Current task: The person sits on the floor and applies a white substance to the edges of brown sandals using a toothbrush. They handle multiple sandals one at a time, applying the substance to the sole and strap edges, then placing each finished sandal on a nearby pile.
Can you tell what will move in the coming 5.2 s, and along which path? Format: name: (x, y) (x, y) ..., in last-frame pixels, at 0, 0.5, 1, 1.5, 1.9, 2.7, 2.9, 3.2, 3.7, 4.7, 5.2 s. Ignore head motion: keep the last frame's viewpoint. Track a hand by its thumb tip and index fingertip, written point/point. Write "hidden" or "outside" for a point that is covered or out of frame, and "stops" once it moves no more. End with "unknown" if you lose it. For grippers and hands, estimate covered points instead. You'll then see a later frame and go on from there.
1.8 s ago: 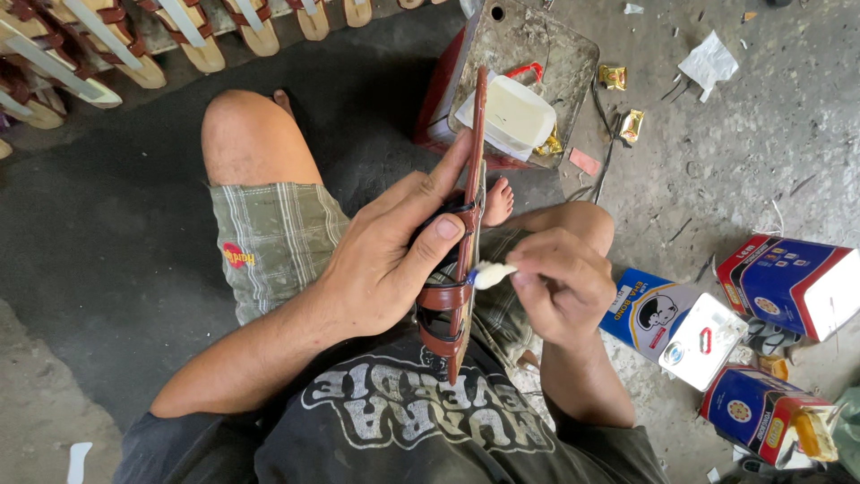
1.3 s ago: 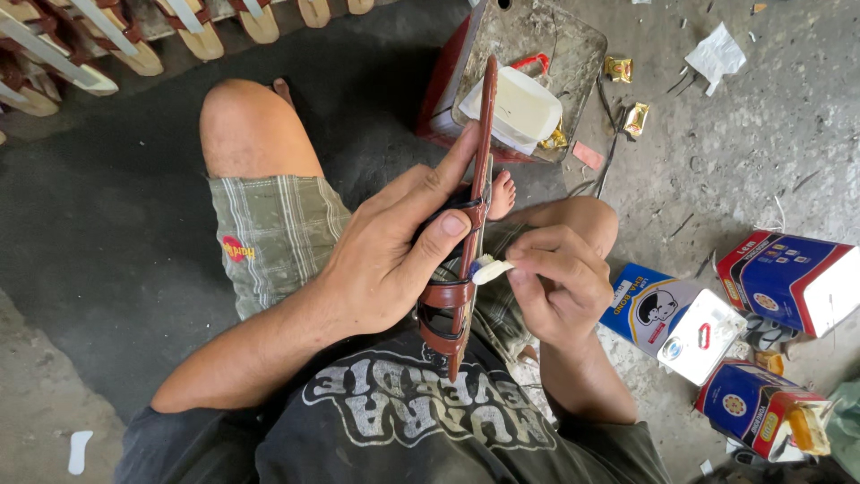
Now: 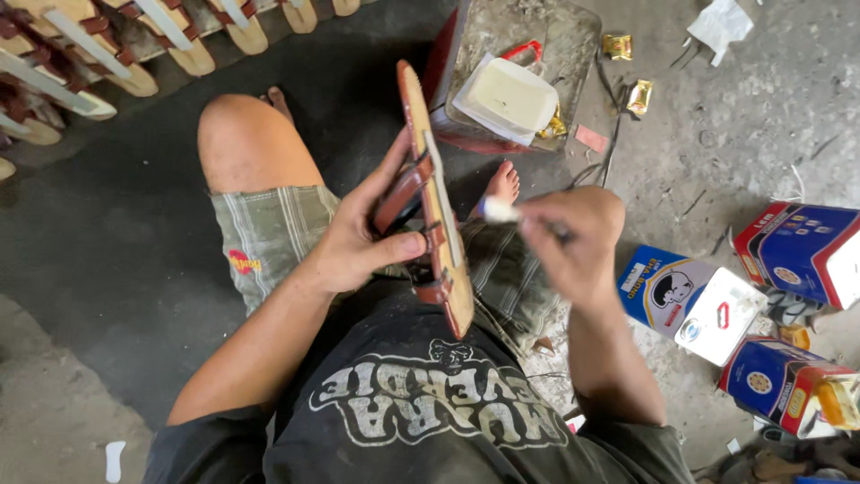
white and blue toothbrush: (527, 218) (498, 257) (502, 255) (502, 265) (500, 275) (524, 156) (539, 129) (605, 83) (479, 138) (456, 129) (452, 128)
brown strapped sandal with tan sole: (430, 202) (441, 206) (442, 202) (443, 199) (441, 199) (395, 192) (386, 209) (401, 187) (342, 245) hidden hidden
left hand: (426, 246)/(410, 132) (441, 253)/(421, 129) (437, 252)/(420, 128) (436, 239)/(421, 120) (432, 233)/(418, 116) (411, 272)/(350, 149) (404, 284)/(323, 171) (349, 325)/(309, 286) (308, 299)/(190, 217) unknown
right hand: (525, 221)/(523, 207) (497, 255)/(498, 249) (503, 255)/(503, 247) (500, 265)/(503, 258) (498, 274)/(502, 266) (515, 197)/(484, 164) (517, 184)/(493, 143) (550, 147)/(542, 96) (409, 240)/(446, 182) (434, 163)/(442, 165) (401, 160)/(412, 167)

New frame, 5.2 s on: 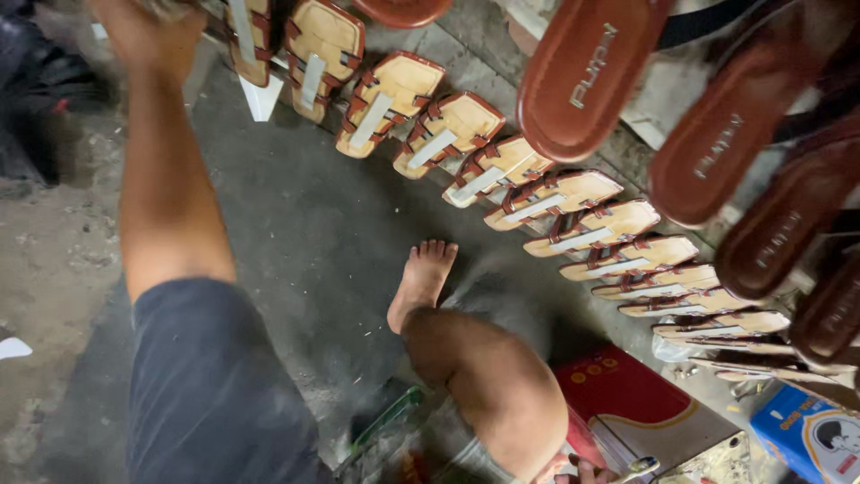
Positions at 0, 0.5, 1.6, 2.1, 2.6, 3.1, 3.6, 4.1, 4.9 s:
white and blue toothbrush: (611, 476) outside outside outside outside outside outside outside outside
right hand: (548, 439)/(552, 452) (533, 464)/(536, 476) outside outside outside outside outside outside outside

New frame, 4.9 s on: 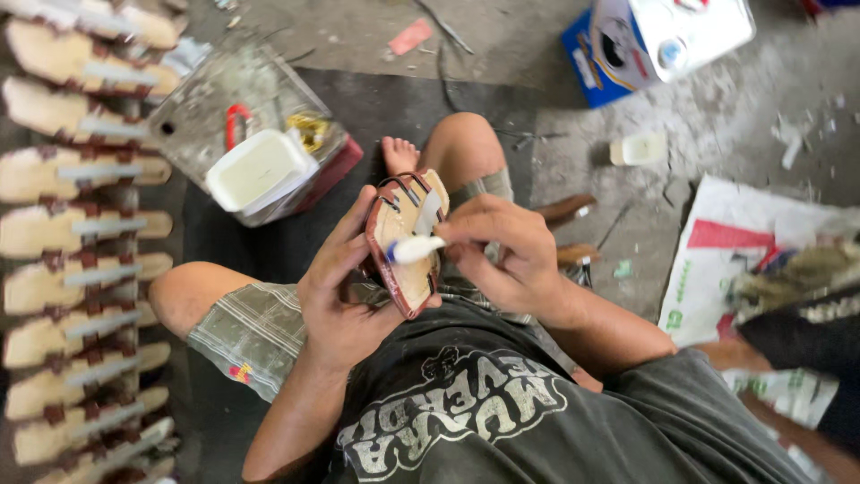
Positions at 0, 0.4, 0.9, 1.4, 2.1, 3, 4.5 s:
white and blue toothbrush: (446, 242) (567, 234) (613, 225) (646, 261) (624, 203) (596, 214) (541, 217)
brown three-strap sandal with studs: (407, 242) (542, 206) (586, 236) (595, 257) (490, 182) (448, 189) (354, 202)
left hand: (434, 299)/(369, 227) (544, 268)/(521, 156) (580, 278)/(570, 165) (577, 257)/(575, 168) (491, 119)/(512, 128) (457, 126)/(478, 138) (390, 164)/(401, 164)
right hand: (454, 248)/(442, 234) (566, 238)/(574, 222) (608, 228)/(619, 211) (651, 258)/(654, 247) (630, 221)/(620, 202) (597, 228)/(597, 208) (551, 231)/(535, 218)

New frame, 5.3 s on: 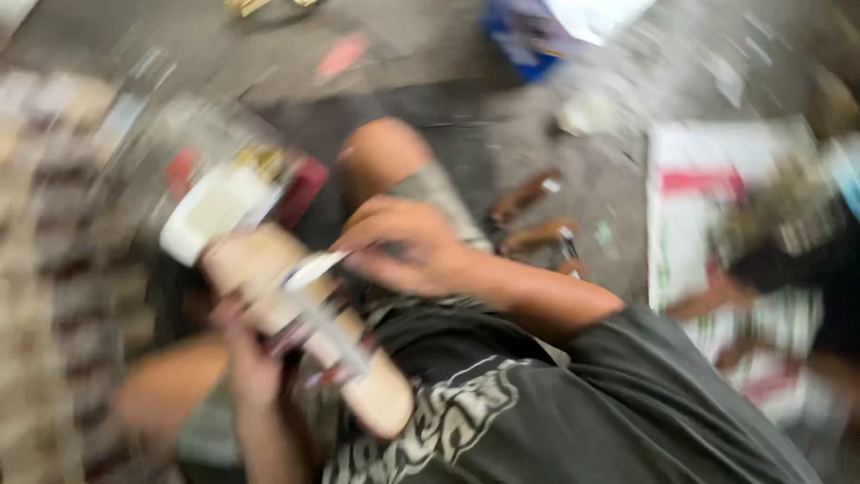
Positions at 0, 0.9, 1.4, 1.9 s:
white and blue toothbrush: (343, 255) (310, 294) (321, 312) (299, 295)
brown three-strap sandal with studs: (312, 329) (305, 371) (300, 376) (315, 374)
left hand: (278, 325)/(244, 289) (256, 358)/(237, 296) (246, 366)/(226, 304) (247, 365)/(237, 299)
right hand: (356, 263)/(346, 255) (317, 288)/(302, 287) (323, 304)/(310, 303) (307, 302)/(296, 297)

